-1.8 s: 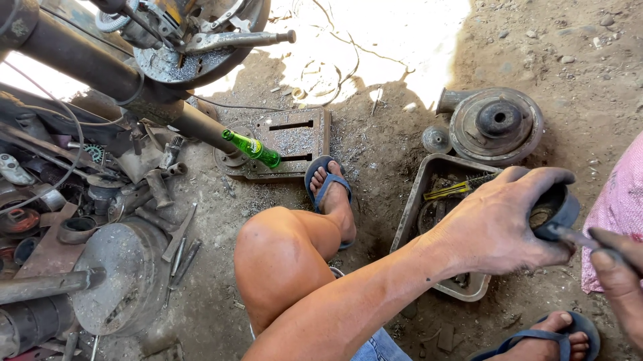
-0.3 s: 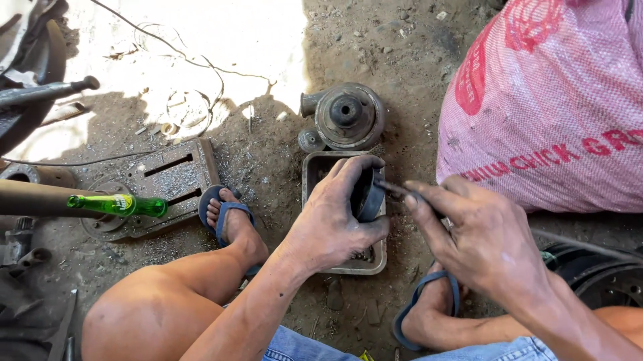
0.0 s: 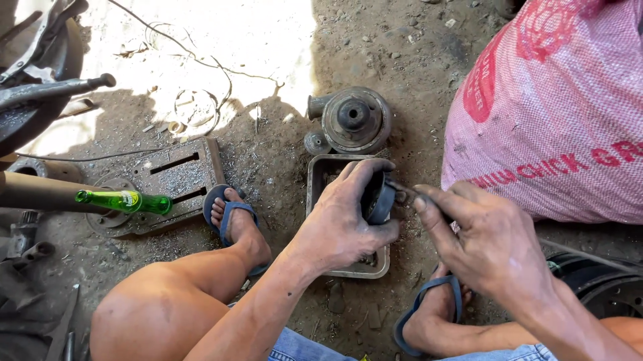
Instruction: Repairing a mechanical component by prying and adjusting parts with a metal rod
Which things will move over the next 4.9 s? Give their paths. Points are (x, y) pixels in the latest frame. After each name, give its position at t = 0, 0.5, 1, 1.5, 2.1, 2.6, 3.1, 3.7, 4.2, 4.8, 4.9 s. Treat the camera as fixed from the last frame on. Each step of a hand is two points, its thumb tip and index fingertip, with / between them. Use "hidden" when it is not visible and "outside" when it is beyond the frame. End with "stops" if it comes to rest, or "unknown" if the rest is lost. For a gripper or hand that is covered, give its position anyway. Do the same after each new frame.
black round cup-shaped part: (379, 198) (364, 184) (374, 191) (368, 191) (372, 195) stops
long metal rod: (517, 235) (547, 220) (529, 212) (534, 239) (541, 237) (538, 238) (538, 234) (529, 239) (523, 241) (515, 238) (517, 236)
left hand: (391, 226)/(391, 168) (387, 180)/(379, 155) (393, 212)/(384, 155) (382, 217)/(378, 161) (373, 222)/(390, 171) (379, 223)/(394, 173) (378, 225)/(394, 173) (375, 222)/(389, 175) stops
right hand: (421, 207)/(415, 188) (438, 190)/(434, 173) (424, 202)/(421, 179) (400, 226)/(405, 199) (403, 214)/(413, 198) (411, 208)/(415, 199) (413, 203)/(417, 197) (405, 211)/(411, 196) (399, 220)/(409, 210) (405, 213)/(406, 200) (407, 211)/(407, 198)

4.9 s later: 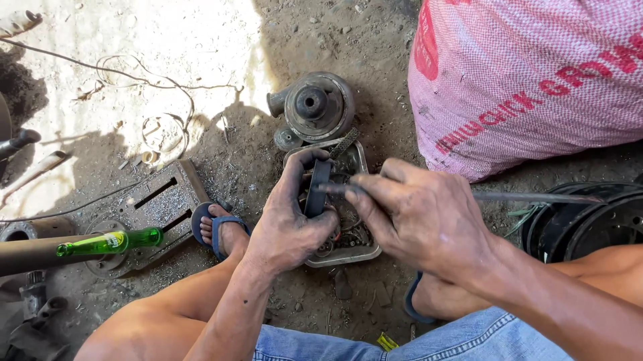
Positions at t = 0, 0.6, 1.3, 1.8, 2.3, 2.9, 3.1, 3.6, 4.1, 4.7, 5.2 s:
long metal rod: (464, 195) (474, 176) (477, 193) (483, 191) (476, 196) (469, 203) (473, 198) (461, 209) (470, 197) (464, 205) (467, 205)
left hand: (326, 214)/(327, 160) (350, 208)/(331, 158) (331, 209)/(335, 163) (331, 211)/(335, 165) (332, 211)/(336, 168) (330, 207)/(330, 167) (331, 209)/(331, 168) (326, 209)/(328, 166) (332, 211)/(333, 171) stops
right hand: (351, 195)/(352, 181) (366, 174)/(365, 157) (345, 203)/(354, 187) (349, 190)/(361, 183) (350, 193)/(361, 186) (343, 204)/(359, 198) (347, 196)/(358, 186) (339, 209)/(357, 204) (349, 196)/(358, 188) (345, 200)/(357, 196) (346, 200)/(355, 194)

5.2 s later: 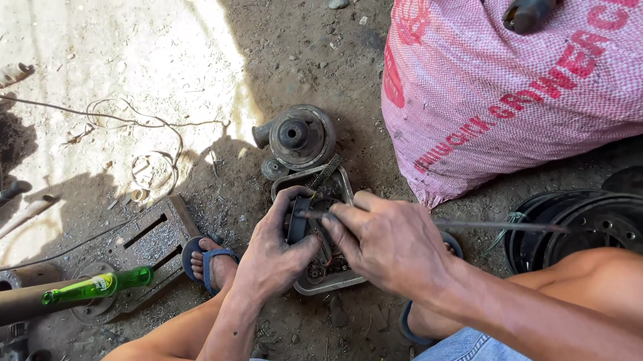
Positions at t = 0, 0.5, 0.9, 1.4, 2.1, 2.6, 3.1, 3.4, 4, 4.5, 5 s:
long metal rod: (436, 223) (431, 228) (436, 217) (428, 223) (422, 222) (435, 219) (443, 213) (435, 221) (441, 225) (447, 218) (444, 225)
right hand: (326, 225)/(335, 219) (323, 231)/(339, 231) (332, 215)/(339, 212) (323, 220)/(337, 222) (318, 223)/(330, 217) (324, 223)/(339, 221) (333, 216)/(340, 207) (323, 225)/(339, 221) stops

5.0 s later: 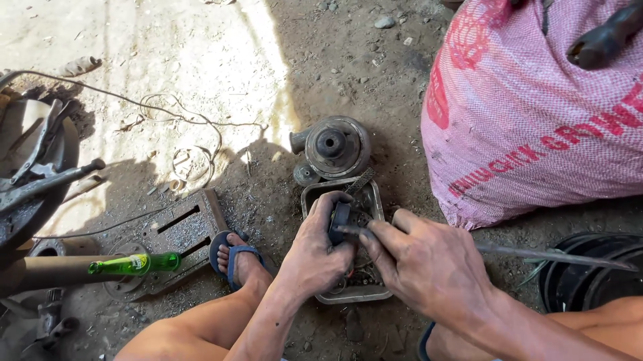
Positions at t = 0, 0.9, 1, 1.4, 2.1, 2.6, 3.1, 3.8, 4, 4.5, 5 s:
long metal rod: (486, 248) (490, 242) (485, 250) (484, 252) (484, 235) (491, 239) (495, 243) (497, 247) (499, 240) (493, 243) (484, 248)
left hand: (347, 244)/(352, 202) (351, 248)/(353, 201) (349, 246)/(352, 200) (351, 243)/(351, 200) (354, 236)/(347, 192) (348, 238)/(346, 187) (345, 240)/(340, 182) stops
right hand: (364, 239)/(377, 234) (370, 231)/(379, 225) (367, 240)/(378, 236) (366, 240)/(378, 238) (371, 220)/(378, 215) (365, 228)/(382, 228) (363, 234)/(383, 236) (364, 231)/(385, 237) (365, 221)/(386, 228) (363, 226)/(380, 230) (363, 233)/(377, 238)

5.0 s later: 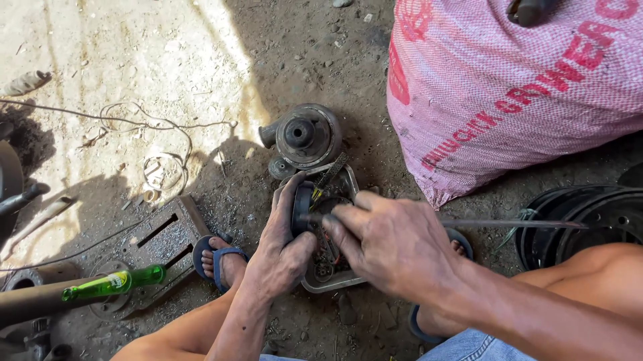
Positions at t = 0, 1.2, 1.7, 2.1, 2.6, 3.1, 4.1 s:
black round cup-shaped part: (302, 209) (303, 209) (302, 211) (301, 210) (301, 208) (303, 212) (311, 220)
long metal rod: (447, 223) (457, 212) (455, 216) (451, 217) (447, 218) (450, 215) (448, 211)
left hand: (312, 236)/(304, 174) (307, 247)/(310, 179) (307, 246)/(310, 179) (305, 244)/(307, 179) (306, 244)/(310, 180) (306, 248)/(310, 181) (319, 253)/(321, 178)
right hand: (327, 224)/(344, 227) (326, 217)/(349, 218) (323, 224)/(347, 226) (322, 221)/(346, 220) (322, 224)/(345, 222) (326, 221)/(345, 219) (333, 205)/(350, 208)

